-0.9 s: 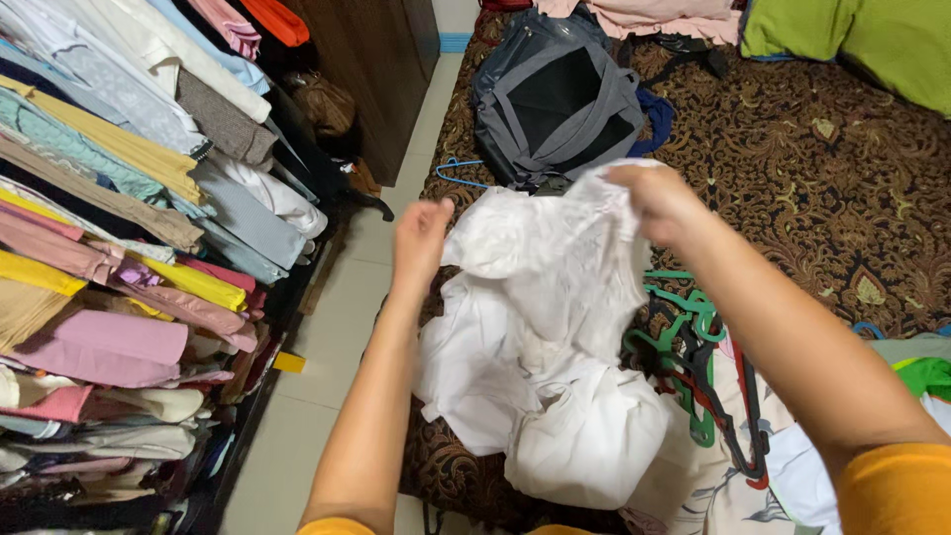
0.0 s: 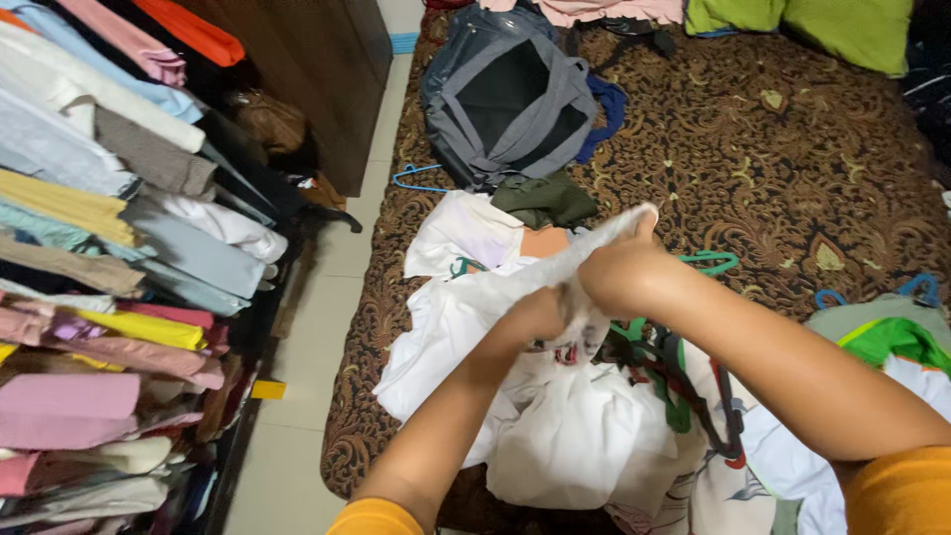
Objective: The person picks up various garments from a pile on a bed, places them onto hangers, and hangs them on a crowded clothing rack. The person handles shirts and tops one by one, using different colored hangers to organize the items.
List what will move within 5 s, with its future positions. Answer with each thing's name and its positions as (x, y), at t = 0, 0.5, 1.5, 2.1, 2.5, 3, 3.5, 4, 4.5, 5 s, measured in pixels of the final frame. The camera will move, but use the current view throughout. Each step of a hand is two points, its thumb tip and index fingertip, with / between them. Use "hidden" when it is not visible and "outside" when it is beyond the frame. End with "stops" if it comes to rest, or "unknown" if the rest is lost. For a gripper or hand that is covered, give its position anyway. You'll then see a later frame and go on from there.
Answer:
white top with red lips print: (557, 290) (553, 301) (544, 286) (529, 306) (492, 319) (496, 315) (480, 283) (456, 300) (317, 311) outside
green plastic hanger: (676, 279) (676, 279) (757, 242) (575, 172) (540, 215) (535, 126) (521, 181) (362, 168) (24, 265) outside
left hand: (571, 309)/(570, 294) (534, 229)/(536, 237) (479, 235)/(480, 226) (507, 251)/(511, 226) (457, 253)/(464, 241) (448, 209)/(457, 197) (335, 206)/(334, 198) (345, 177)/(332, 174) (85, 259)/(68, 255) outside
right hand: (615, 301)/(602, 282) (644, 239)/(638, 243) (671, 257)/(692, 247) (606, 131)/(576, 149) (549, 211)/(554, 207) (617, 120)/(573, 153) (525, 184)/(542, 187) (468, 173)/(445, 117) (362, 75)/(356, 54) (76, 141)/(83, 133)

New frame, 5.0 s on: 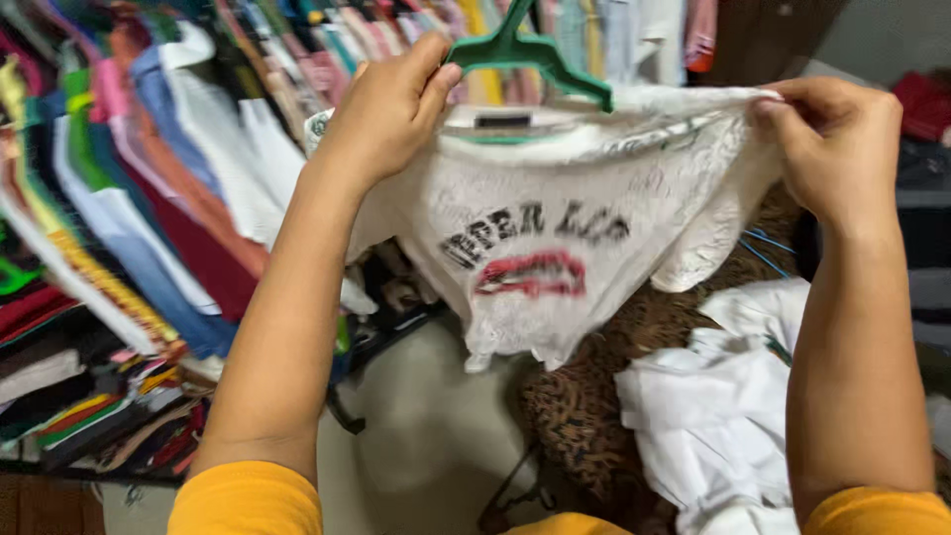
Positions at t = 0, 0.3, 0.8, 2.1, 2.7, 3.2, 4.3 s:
white top with red lips print: (535, 230) (470, 249) (474, 319) (466, 312) (445, 302) (434, 301) (434, 305)
green plastic hanger: (513, 56) (482, 126) (452, 230) (448, 233) (443, 220) (423, 213) (417, 218)
bunch of hanging shirts: (245, 149) (245, 149) (289, 168) (294, 161) (303, 165) (236, 177) (251, 182)
left hand: (455, 72)/(435, 71) (432, 131)/(433, 116) (288, 65)/(285, 55) (297, 50)/(299, 45) (300, 72)/(304, 73) (189, 102)/(185, 102) (228, 91)/(232, 88)
right hand: (754, 115)/(754, 111) (584, 176)/(569, 123) (503, 261)/(498, 267) (483, 264)/(475, 257) (478, 250)/(470, 248) (456, 244)/(449, 243) (452, 250)/(446, 248)

